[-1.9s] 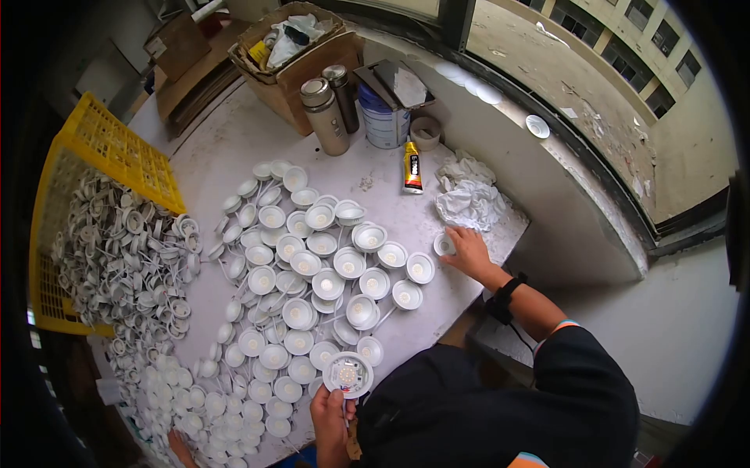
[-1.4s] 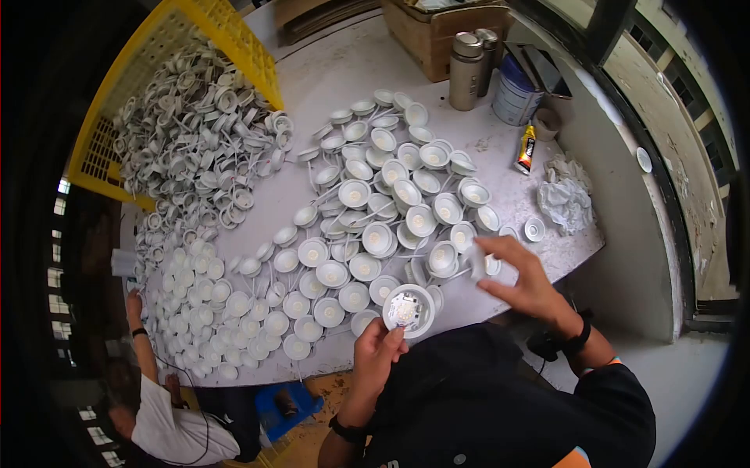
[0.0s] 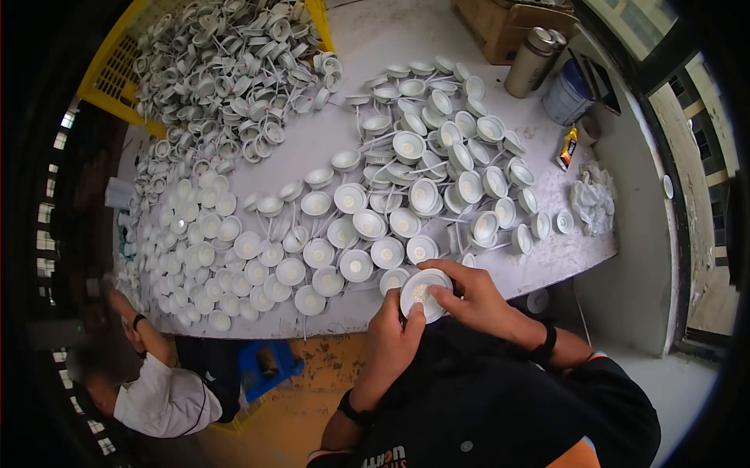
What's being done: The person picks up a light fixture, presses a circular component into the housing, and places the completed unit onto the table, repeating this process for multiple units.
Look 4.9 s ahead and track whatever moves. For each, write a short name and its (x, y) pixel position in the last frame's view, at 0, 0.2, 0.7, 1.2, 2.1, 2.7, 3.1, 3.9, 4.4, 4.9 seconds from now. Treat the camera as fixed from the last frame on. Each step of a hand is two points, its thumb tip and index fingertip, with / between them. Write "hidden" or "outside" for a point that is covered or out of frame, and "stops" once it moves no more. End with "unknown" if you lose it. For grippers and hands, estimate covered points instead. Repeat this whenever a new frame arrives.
white round light housing: (425, 295) (417, 301) (382, 296) (313, 247) (311, 230) stops
small white reflector cup: (424, 294) (416, 299) (381, 295) (313, 247) (311, 230) stops
white round light housing: hidden hidden hidden hidden hidden hidden (235, 145) (384, 290) (424, 291) (459, 280)
left hand: (416, 305)/(411, 292) (410, 308)/(402, 295) (375, 307)/(373, 305) (310, 251)/(304, 257) (294, 219)/(287, 221) (251, 153)/(243, 151) (227, 150)/(228, 151) (372, 313)/(357, 272) (415, 316)/(406, 303) (452, 299)/(449, 288)
right hand: (435, 292)/(424, 269) (426, 296)/(415, 271) (389, 294)/(379, 272) (380, 282)/(375, 261) (388, 281)/(383, 264) (389, 243)/(387, 225) (385, 249)/(381, 231) (388, 288)/(388, 278) (411, 306)/(410, 288) (517, 251)/(506, 244)

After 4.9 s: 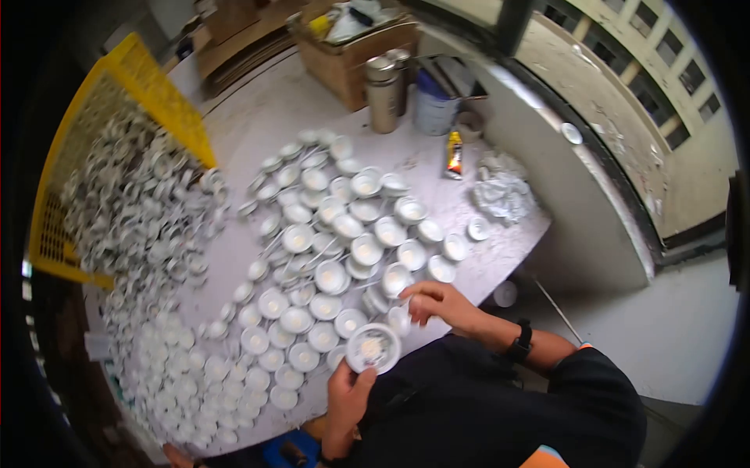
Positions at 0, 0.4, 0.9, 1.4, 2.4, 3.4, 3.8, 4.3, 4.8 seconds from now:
white round light housing: (373, 349) (381, 342) (374, 345) (356, 367) (350, 375) (351, 367) (342, 375) (256, 384) (257, 376)
small white reflector cup: (478, 228) (478, 228) (469, 230) (357, 365) (350, 373) (350, 366) (341, 374) (256, 384) (257, 376)
left hand: (371, 369)/(368, 358) (380, 360)/(376, 350) (376, 364)/(373, 358) (362, 383)/(360, 372) (347, 383)/(345, 374) (344, 388)/(341, 381) (339, 392)/(335, 384) (259, 389)/(262, 393) (236, 370)/(231, 372)
right hand: (415, 301)/(407, 296) (477, 241)/(485, 214) (463, 249)/(469, 223) (373, 385)/(342, 346) (354, 371)/(336, 354) (351, 363)/(339, 350) (339, 374)/(327, 357) (350, 367)/(333, 353) (335, 365)/(322, 352)

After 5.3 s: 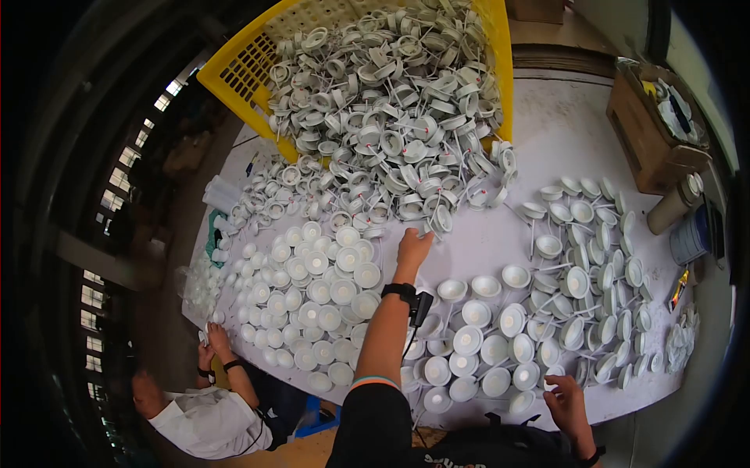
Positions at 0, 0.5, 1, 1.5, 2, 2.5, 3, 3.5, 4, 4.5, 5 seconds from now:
white round light housing: hidden (405, 246) (552, 433) (567, 429) (571, 438) (575, 433) (587, 427) (588, 418) (583, 413) (593, 416) (581, 423)
left hand: (430, 234)/(418, 236) (405, 246)/(400, 241) (548, 449)/(543, 419) (552, 448)/(542, 435) (558, 457)/(544, 448) (561, 453)/(554, 438) (575, 449)/(564, 436) (581, 434)/(578, 424) (577, 428)/(573, 419) (586, 432)/(580, 421) (575, 438)/(567, 429)
right hand: (547, 397)/(549, 381) (553, 386)/(551, 374) (547, 438)/(548, 417) (561, 439)/(562, 420) (560, 448)/(564, 426) (563, 445)/(568, 418) (576, 436)/(581, 413) (639, 378)/(642, 374) (649, 366)/(666, 350) (647, 362)/(659, 349) (658, 353)/(665, 344)

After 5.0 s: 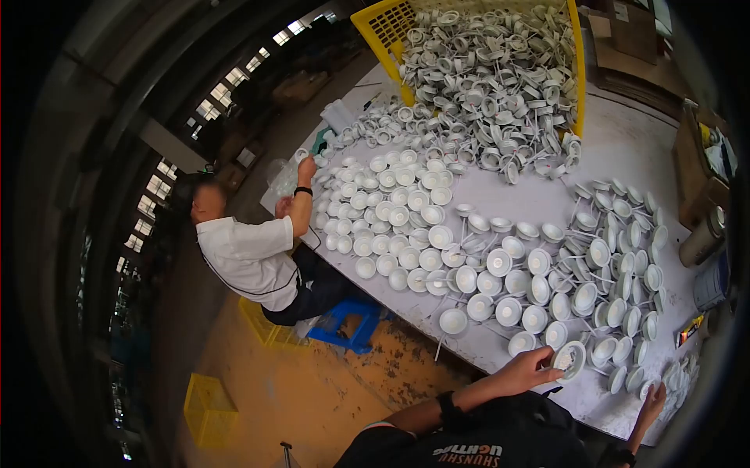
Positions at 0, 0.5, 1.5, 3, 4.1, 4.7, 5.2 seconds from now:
white round light housing: (568, 360) (558, 351) (563, 357) (548, 358) (447, 304) stops
small white reflector cup: (648, 390) (603, 343) (569, 354) (548, 356) (447, 304) stops
left hand: (559, 374)/(554, 365) (548, 365)/(547, 352) (550, 363)/(552, 354) (540, 364)/(541, 354) (441, 305)/(436, 305) (439, 199)/(433, 201) (458, 174)/(460, 169)
right hand: (652, 388)/(661, 383) (598, 367)/(616, 338) (571, 358)/(579, 332) (557, 349)/(557, 336) (523, 341)/(529, 326) (531, 331)/(537, 318) (544, 312)/(549, 303)

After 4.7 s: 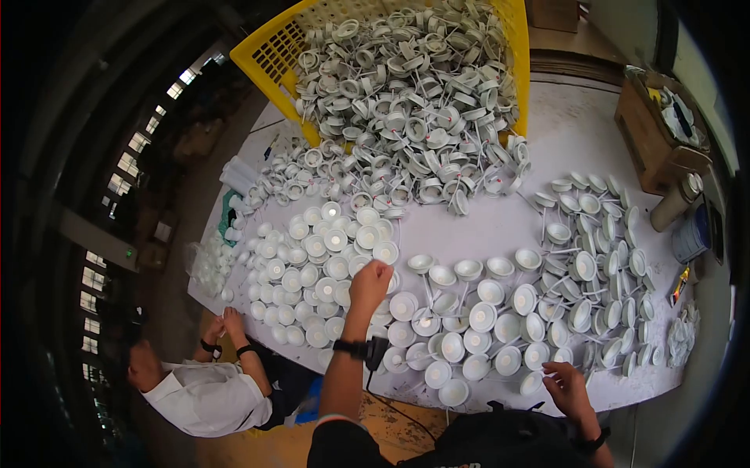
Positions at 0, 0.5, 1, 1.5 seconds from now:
white round light housing: hidden hidden (482, 255) (598, 388)
left hand: (391, 270)/(384, 271) (397, 218)/(397, 211) (462, 273)/(469, 262) (577, 415)/(583, 381)
right hand: (545, 381)/(548, 366) (551, 356)/(553, 344) (557, 357)/(553, 346) (594, 386)/(585, 382)

